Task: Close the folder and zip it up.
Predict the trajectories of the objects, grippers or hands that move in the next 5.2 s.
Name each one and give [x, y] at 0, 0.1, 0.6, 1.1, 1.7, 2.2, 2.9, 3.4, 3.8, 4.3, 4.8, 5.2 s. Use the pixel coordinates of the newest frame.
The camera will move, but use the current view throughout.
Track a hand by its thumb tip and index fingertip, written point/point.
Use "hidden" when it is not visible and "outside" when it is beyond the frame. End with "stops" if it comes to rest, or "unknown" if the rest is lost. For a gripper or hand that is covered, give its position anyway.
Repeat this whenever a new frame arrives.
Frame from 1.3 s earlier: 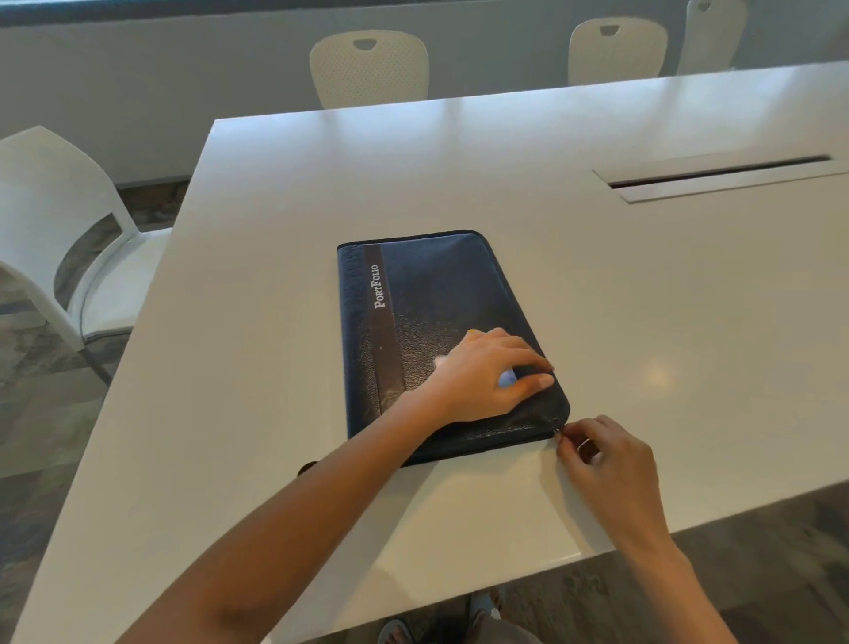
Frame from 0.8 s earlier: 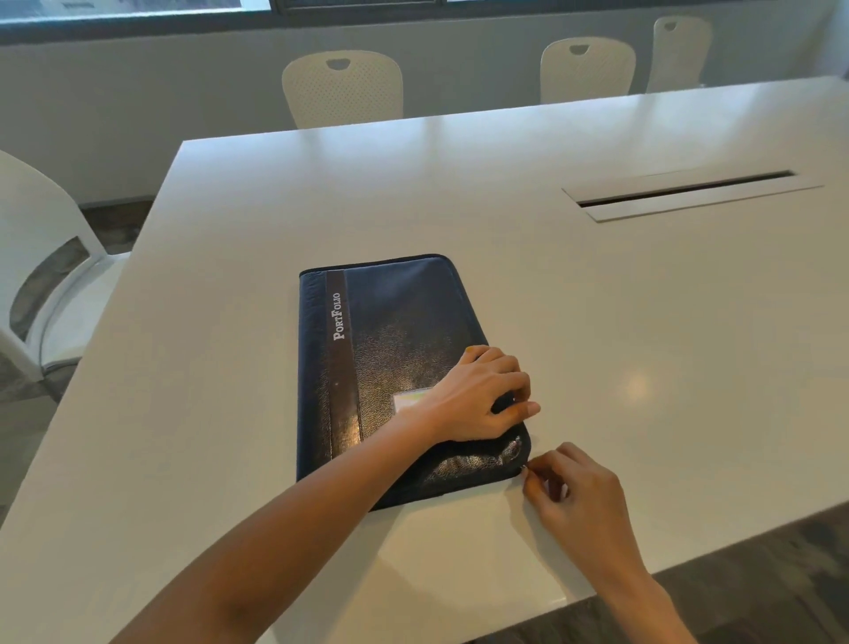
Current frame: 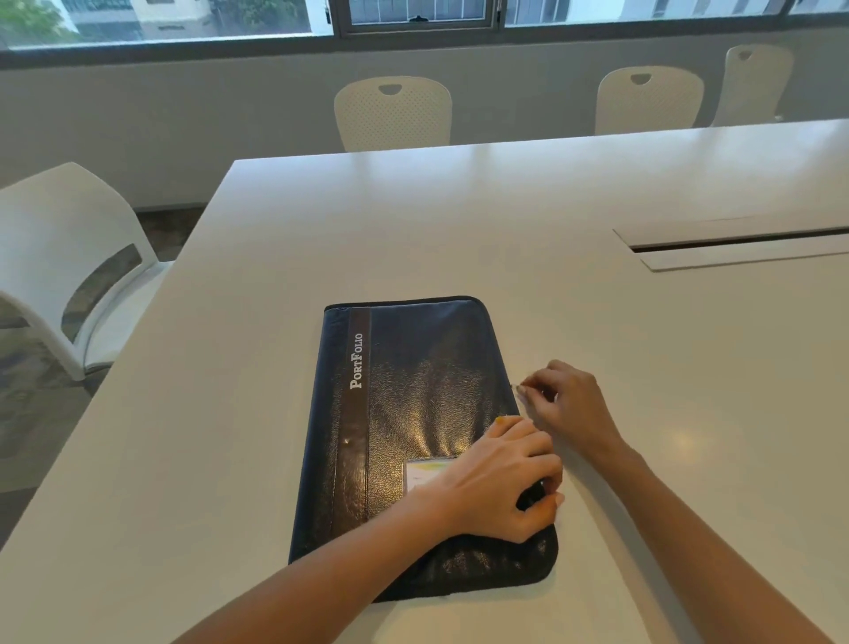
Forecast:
black zippered portfolio folder: [415, 432] [417, 432] [417, 430] [419, 425] [421, 428] [419, 424] [421, 423] [417, 418] [422, 421] [418, 425] [408, 425] [314, 415]
left hand: [560, 495]/[544, 486] [559, 495]/[543, 485] [462, 319]/[452, 296] [433, 300]/[421, 294] [434, 301]/[422, 295] [353, 316]/[324, 323] [350, 314]/[328, 317] [348, 325]/[321, 325] [349, 355]/[321, 354] [338, 392]/[311, 406] [319, 404]/[299, 408] [219, 396]/[202, 401]
right hand: [523, 389]/[523, 391] [517, 371]/[517, 373] [505, 354]/[504, 354] [503, 340]/[504, 339] [464, 293]/[462, 293] [454, 287]/[454, 290] [328, 287]/[331, 285] [376, 283]/[373, 283] [484, 305]/[481, 303] [506, 388]/[516, 391] [490, 399]/[498, 388] [396, 384]/[404, 377]

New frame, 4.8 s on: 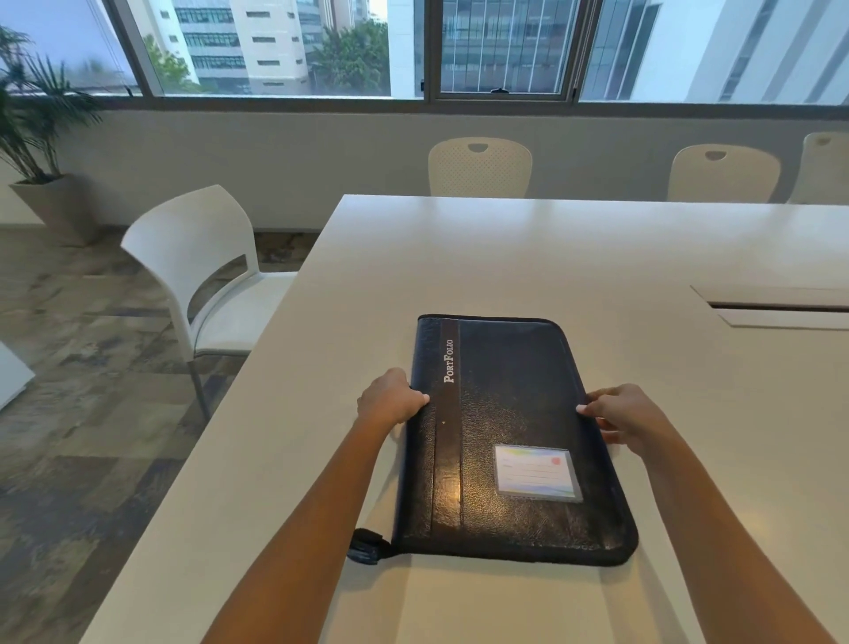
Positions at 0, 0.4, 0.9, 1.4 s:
black zippered portfolio folder: [501, 425] [424, 402] [356, 397] [355, 402]
left hand: [427, 395]/[408, 396] [351, 374]/[334, 377] [286, 374]/[274, 378] [287, 377]/[270, 378]
right hand: [579, 411]/[584, 405] [499, 385]/[503, 381] [431, 377]/[435, 378] [425, 382]/[437, 373]

